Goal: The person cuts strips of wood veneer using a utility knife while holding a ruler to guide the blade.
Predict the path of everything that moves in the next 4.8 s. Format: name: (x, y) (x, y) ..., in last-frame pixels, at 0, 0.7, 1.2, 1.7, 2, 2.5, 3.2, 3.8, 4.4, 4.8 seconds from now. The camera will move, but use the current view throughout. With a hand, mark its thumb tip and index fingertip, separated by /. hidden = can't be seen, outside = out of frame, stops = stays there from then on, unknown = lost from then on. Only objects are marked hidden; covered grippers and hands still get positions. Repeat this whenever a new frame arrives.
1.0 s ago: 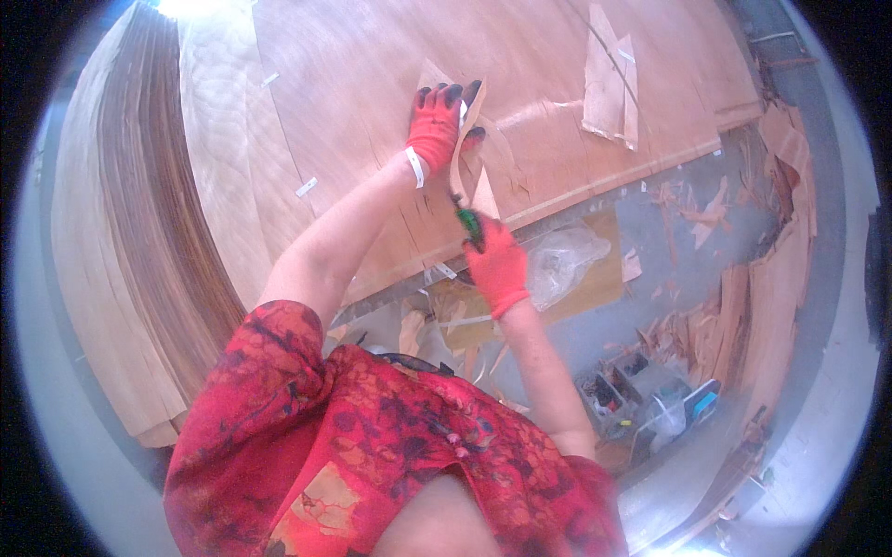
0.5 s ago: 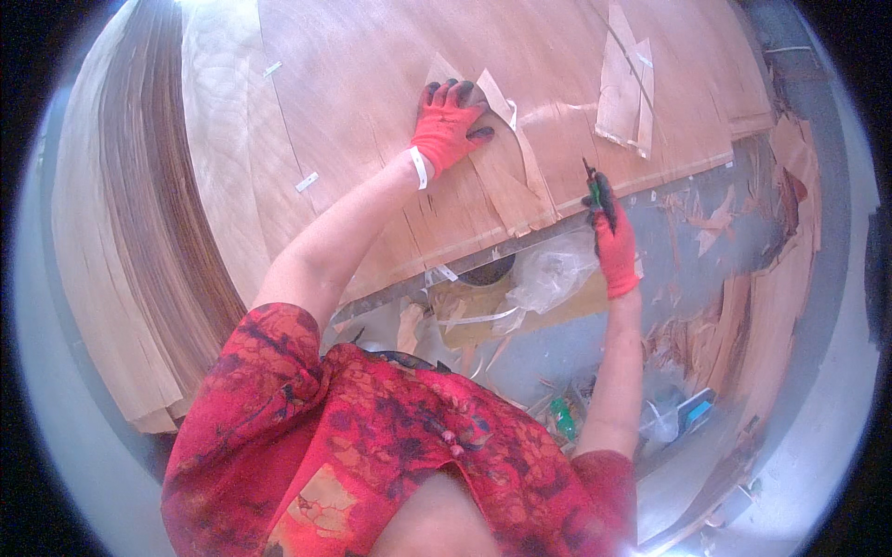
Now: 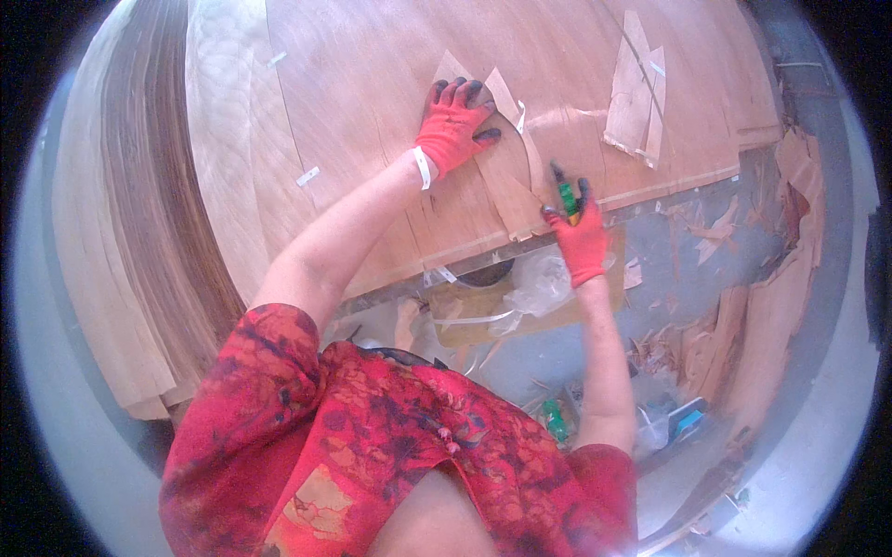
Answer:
green and yellow utility knife: (566, 195) (616, 354) (532, 164) (528, 156) (523, 152) (522, 148) (510, 205) hidden hidden hidden
wide pointed veneer strip: (496, 170) (496, 170) (496, 170) (461, 154) (453, 147) (215, 325) hidden hidden hidden hidden
white tape strip: (424, 167) (421, 161) (424, 161) (367, 155) (350, 173) (191, 388) (350, 272) (449, 227) (482, 118) (485, 116)
left hand: (496, 135)/(492, 104) (493, 129)/(497, 96) (491, 120)/(498, 98) (425, 116)/(445, 91) (404, 118)/(414, 106) (202, 333)/(195, 318) (429, 247)/(445, 231) (433, 218)/(466, 207) (476, 127)/(474, 139) (477, 127)/(474, 140)
right hand: (552, 208)/(578, 178) (604, 355)/(619, 346) (543, 189)/(540, 164) (542, 185)/(537, 164) (541, 183)/(536, 162) (537, 178)/(535, 154) (358, 307)/(327, 283) (463, 219)/(464, 199) (499, 108)/(514, 102) (511, 116)/(509, 97)

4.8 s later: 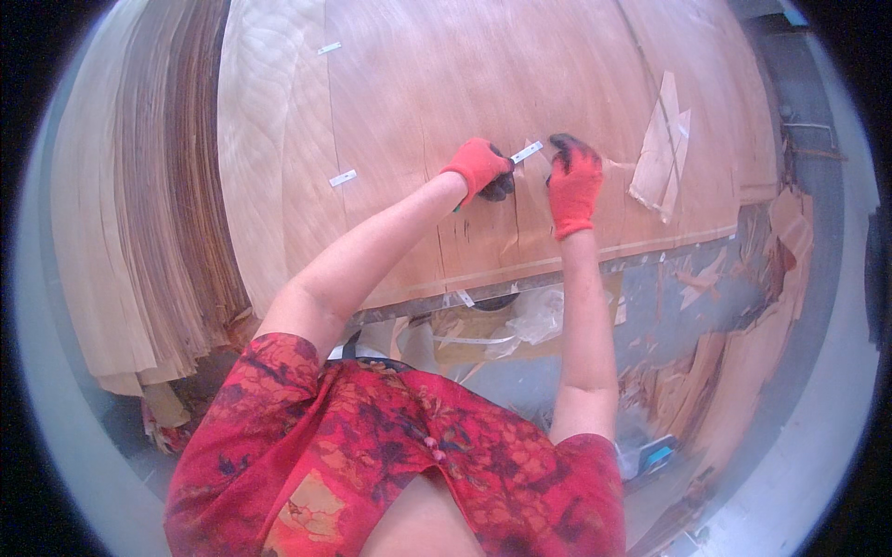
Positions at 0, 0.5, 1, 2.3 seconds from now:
short white tape piece: hidden (493, 130) (553, 216) (545, 214)
left hand: (516, 160)/(510, 172) (478, 138)/(471, 142) (544, 224)/(541, 227) (467, 269)/(478, 254)
right hand: (549, 156)/(551, 137) (536, 185)/(532, 157) (563, 240)/(593, 219) (560, 244)/(587, 228)

